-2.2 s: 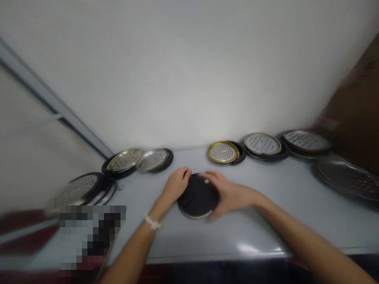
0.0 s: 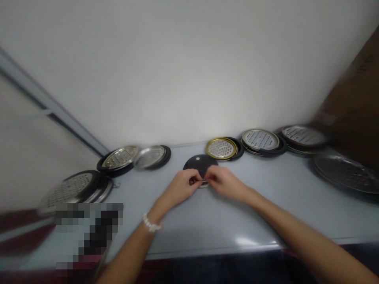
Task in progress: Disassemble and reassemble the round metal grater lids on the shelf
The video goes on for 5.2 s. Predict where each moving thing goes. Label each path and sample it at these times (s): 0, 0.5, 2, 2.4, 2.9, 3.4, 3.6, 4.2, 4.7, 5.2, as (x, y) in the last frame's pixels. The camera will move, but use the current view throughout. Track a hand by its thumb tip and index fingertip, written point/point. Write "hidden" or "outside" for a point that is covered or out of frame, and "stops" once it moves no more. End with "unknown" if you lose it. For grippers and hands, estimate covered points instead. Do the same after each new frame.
right hand: (211, 180)/(207, 183) (208, 178)/(203, 176) (208, 182)/(207, 185) (208, 183)/(207, 185) (209, 183)/(205, 185) (208, 181)/(208, 183) (207, 184)/(207, 185) (206, 179)/(207, 180) (210, 179)/(208, 182) (211, 181)/(207, 185)

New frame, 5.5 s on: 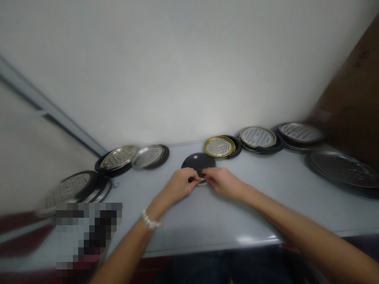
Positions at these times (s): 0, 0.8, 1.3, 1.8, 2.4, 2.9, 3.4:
left hand: (197, 181)/(200, 183) (201, 180)/(203, 183) (204, 180)/(206, 182) (207, 185)/(208, 179) (208, 188)/(204, 182) (206, 189)/(207, 184) (206, 190)/(210, 180)
right hand: (209, 180)/(204, 183) (211, 179)/(207, 183) (212, 178)/(210, 181) (212, 176)/(210, 179) (213, 180)/(209, 182) (208, 184)/(208, 186) (205, 180)/(208, 180)

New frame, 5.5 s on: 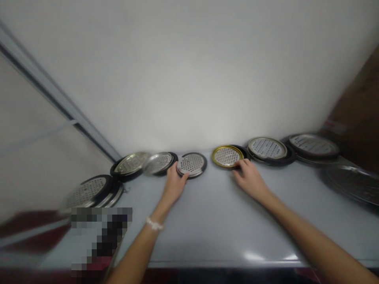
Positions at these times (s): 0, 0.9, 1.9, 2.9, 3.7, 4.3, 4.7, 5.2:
gold round metal plate: (227, 156) (227, 157) (214, 190) (211, 194) (217, 175) (224, 167) (225, 162) (224, 160)
small perforated steel disc: (227, 156) (227, 157) (214, 190) (211, 193) (216, 174) (224, 166) (225, 162) (224, 160)
black round plastic base: (243, 153) (242, 154) (220, 169) (237, 156) stops
left hand: (187, 173)/(180, 162) (194, 180)/(195, 177) (197, 184)/(201, 179) (198, 176)/(198, 175) (201, 180)/(201, 179) (206, 168)/(208, 168) (205, 172)/(207, 172) (206, 173)/(208, 172)
right hand: (235, 171)/(234, 167) (234, 169)/(239, 165) (235, 176)/(227, 175) (227, 172)/(226, 172) (227, 171)/(230, 171) (234, 171)/(237, 168) (238, 168)/(237, 165) (239, 165)/(239, 164)

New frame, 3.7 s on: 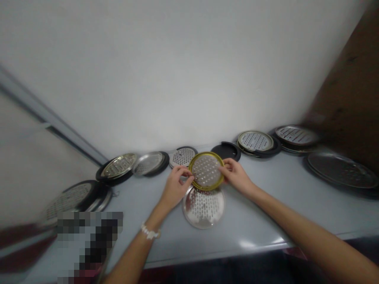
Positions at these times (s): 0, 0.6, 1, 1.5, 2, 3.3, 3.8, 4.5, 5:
gold round metal plate: (207, 171) (213, 163) (213, 158) (213, 156) (209, 164) (209, 172) (216, 170) (213, 179) (213, 179)
small perforated steel disc: (207, 170) (213, 162) (213, 158) (213, 156) (209, 163) (209, 172) (216, 170) (213, 178) (213, 178)
left hand: (192, 177)/(192, 176) (197, 165)/(199, 165) (196, 169)/(198, 168) (197, 170)/(199, 169) (201, 172)/(200, 169) (202, 176)/(202, 179) (202, 175)/(201, 172) (216, 195)/(213, 170) (214, 192)/(209, 170)
right hand: (218, 166)/(220, 166) (224, 165)/(227, 163) (228, 162)/(227, 160) (228, 160)/(228, 158) (221, 164)/(224, 163) (220, 166)/(221, 167) (227, 159)/(226, 160) (222, 163)/(218, 161) (221, 164)/(216, 161)

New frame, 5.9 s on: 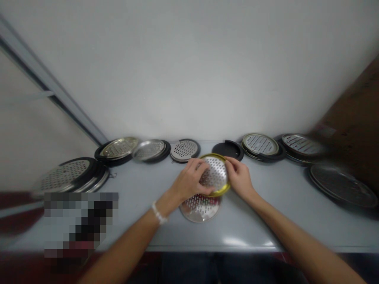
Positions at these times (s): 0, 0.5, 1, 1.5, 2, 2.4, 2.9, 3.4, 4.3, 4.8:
gold round metal plate: (214, 175) (214, 175) (217, 167) (210, 179) (204, 188) (203, 188) (202, 190) (203, 193) (229, 157) (230, 178)
small perforated steel disc: (214, 174) (214, 174) (217, 167) (211, 179) (207, 187) (205, 189) (204, 190) (203, 190) (187, 167) (178, 183)
left hand: (212, 188)/(210, 171) (212, 189)/(209, 172) (211, 181)/(208, 174) (207, 168)/(209, 162) (203, 167)/(205, 169) (200, 165)/(202, 171) (199, 166)/(201, 171) (200, 167)/(200, 173) (180, 153)/(181, 152) (177, 164)/(178, 168)
right hand: (226, 161)/(220, 159) (226, 161)/(220, 159) (230, 158)/(226, 154) (221, 164)/(215, 159) (216, 169)/(209, 165) (215, 171)/(208, 167) (214, 171)/(207, 168) (211, 169)/(204, 169) (246, 148)/(239, 148) (236, 159)/(231, 162)

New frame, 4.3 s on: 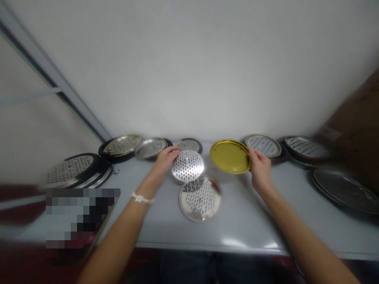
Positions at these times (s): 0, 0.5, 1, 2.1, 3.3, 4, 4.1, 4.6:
gold round metal plate: (231, 157) (231, 179) (248, 186) (252, 187) (252, 187) (252, 190) (252, 189) (246, 170)
small perforated steel disc: (188, 166) (179, 182) (181, 184) (176, 186) (174, 185) (174, 184) (174, 184) (174, 181)
large rimmed steel grater plate: (200, 199) (200, 199) (200, 199) (201, 198) (210, 193) stops
left hand: (181, 152)/(182, 151) (179, 163)/(179, 166) (198, 186)/(196, 174) (192, 177)/(190, 177) (180, 174)/(179, 174) (179, 173)/(179, 173) (179, 172)/(179, 173) (180, 168)/(181, 169)
right hand: (248, 149)/(241, 148) (237, 160)/(232, 162) (247, 164)/(243, 167) (220, 180)/(219, 184) (229, 168)/(228, 173) (256, 171)/(251, 171) (255, 170)/(252, 171) (253, 152)/(252, 153)

